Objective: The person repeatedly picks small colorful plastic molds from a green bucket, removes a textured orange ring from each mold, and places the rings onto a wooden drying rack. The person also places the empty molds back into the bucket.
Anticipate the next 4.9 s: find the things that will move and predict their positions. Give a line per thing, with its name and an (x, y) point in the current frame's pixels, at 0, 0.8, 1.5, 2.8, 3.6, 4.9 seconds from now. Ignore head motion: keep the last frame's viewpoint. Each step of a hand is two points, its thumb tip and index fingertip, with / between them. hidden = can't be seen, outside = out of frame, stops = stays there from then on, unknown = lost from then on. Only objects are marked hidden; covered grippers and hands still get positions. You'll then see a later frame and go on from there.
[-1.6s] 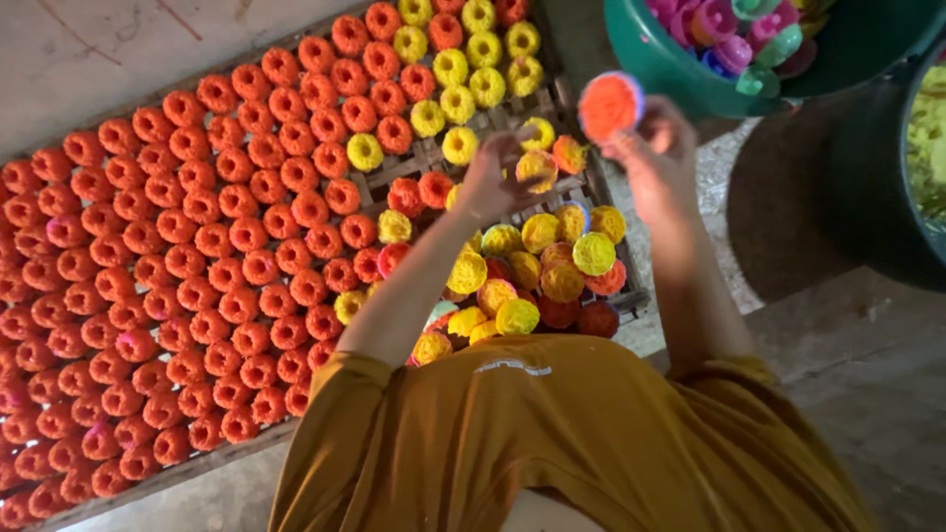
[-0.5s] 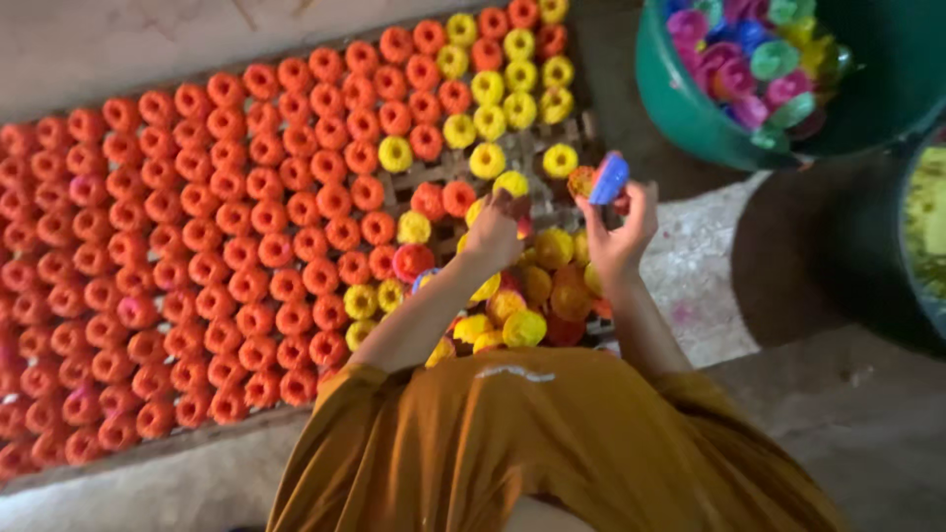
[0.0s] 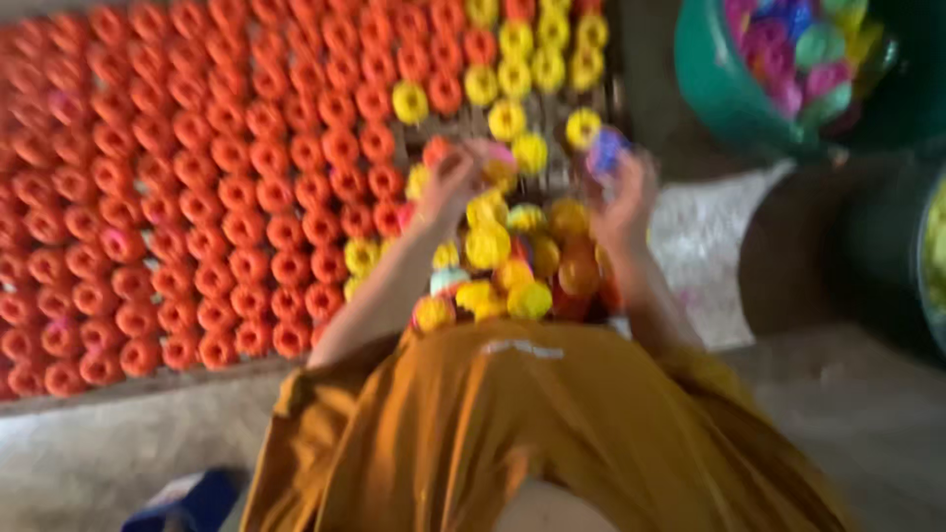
blue plastic mold: (605, 151) (575, 90) (575, 90) (575, 90) hidden hidden
pink plastic mold: (492, 157) (517, 155) (594, 146) (572, 142) hidden hidden
dark yellow textured ring: (497, 173) (502, 166) hidden (559, 168) stops
orange textured ring: (438, 152) (438, 152) (438, 152) (438, 152) (449, 163) (416, 146)
left hand: (475, 153)/(486, 148) (482, 139)/(503, 124) (409, 174)/(412, 161) (431, 167)/(422, 149) (450, 162)/(436, 141) (404, 128)/(402, 126)
right hand: (585, 176)/(613, 156) (541, 166)/(532, 141) (577, 159)/(610, 143) (569, 158)/(596, 149) unknown

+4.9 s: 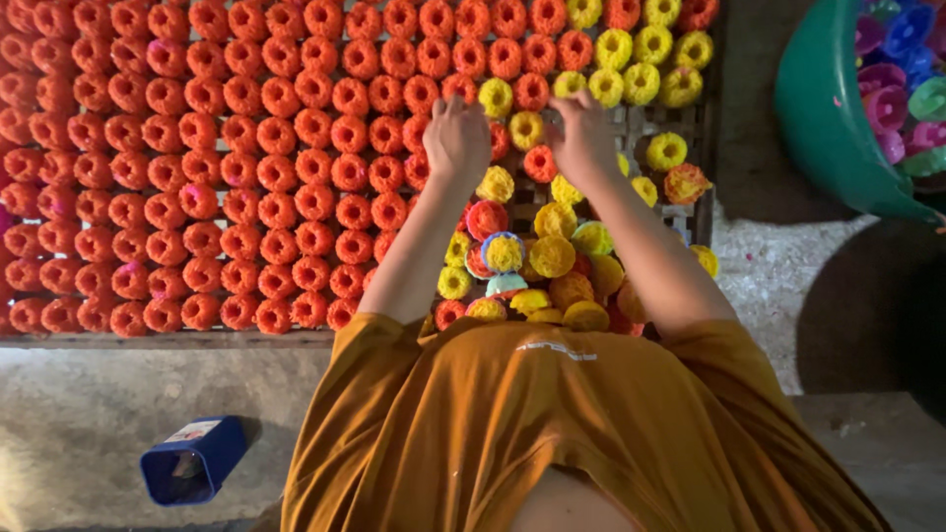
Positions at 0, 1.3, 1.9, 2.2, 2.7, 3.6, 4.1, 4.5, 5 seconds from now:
orange ring with yellow flecks: (684, 183) (684, 183) (684, 183) (684, 183) (684, 183) (684, 183) (725, 118) (707, 96) (703, 101)
yellow textured ring: (667, 151) hidden (661, 141) (633, 119) (633, 104) stops
yellow textured ring: (526, 130) (529, 118) (521, 121) (517, 123) (527, 118) (532, 112) stops
yellow textured ring: (616, 166) (625, 123) (600, 107) stops
dark yellow textured ring: (641, 192) (641, 192) (641, 192) (641, 192) (650, 177) (666, 107) stops
yellow textured ring: (568, 188) (568, 188) (568, 188) (568, 188) (568, 188) (568, 188) (568, 188) (568, 188) (549, 171)
orange textured ring: (541, 163) (560, 124) (561, 118) (563, 114) stops
orange textured ring: (495, 142) hidden (485, 129) (499, 122) stops
left hand: (486, 122)/(483, 120) (531, 140)/(548, 119) (543, 136)/(560, 115) (570, 144)/(591, 112) (555, 164)/(574, 144) (493, 157)/(508, 137) (470, 153)/(478, 132) (458, 161)/(466, 136) (501, 177)/(493, 148)
right hand: (539, 134)/(548, 115) (618, 125)/(636, 101) (663, 143)/(666, 122) (637, 107)/(656, 91) (634, 195)/(651, 155) (693, 119)/(710, 103) (723, 117)/(751, 95) (709, 85)/(720, 75) (571, 159)/(580, 148)

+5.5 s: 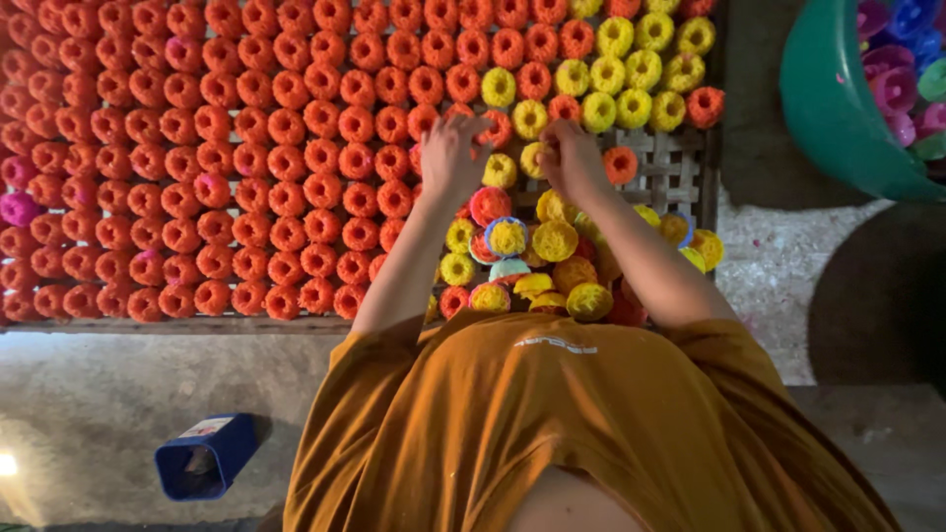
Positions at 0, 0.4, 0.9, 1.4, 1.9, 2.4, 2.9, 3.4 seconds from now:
orange textured ring: (619, 166) (619, 166) (619, 166) (589, 156) (564, 149) (562, 139) stops
pink plastic mold: hidden hidden hidden hidden hidden hidden (648, 163) (776, 99)
yellow textured ring: hidden hidden hidden (559, 206) (559, 206) (556, 199) (566, 193) (563, 186)
left hand: (493, 149)/(490, 126) (496, 120)/(484, 99) (490, 161)/(483, 134) (489, 149)/(485, 140) (481, 198)/(476, 185) (494, 189)/(491, 174) (581, 202)/(581, 168) (572, 200)/(566, 170)
right hand: (541, 151)/(550, 135) (532, 146)/(549, 139) (541, 147)/(550, 130) (593, 140)/(593, 130) (573, 145)/(586, 129) (554, 184)/(548, 170) (624, 175)/(666, 152) (741, 125)/(786, 126)

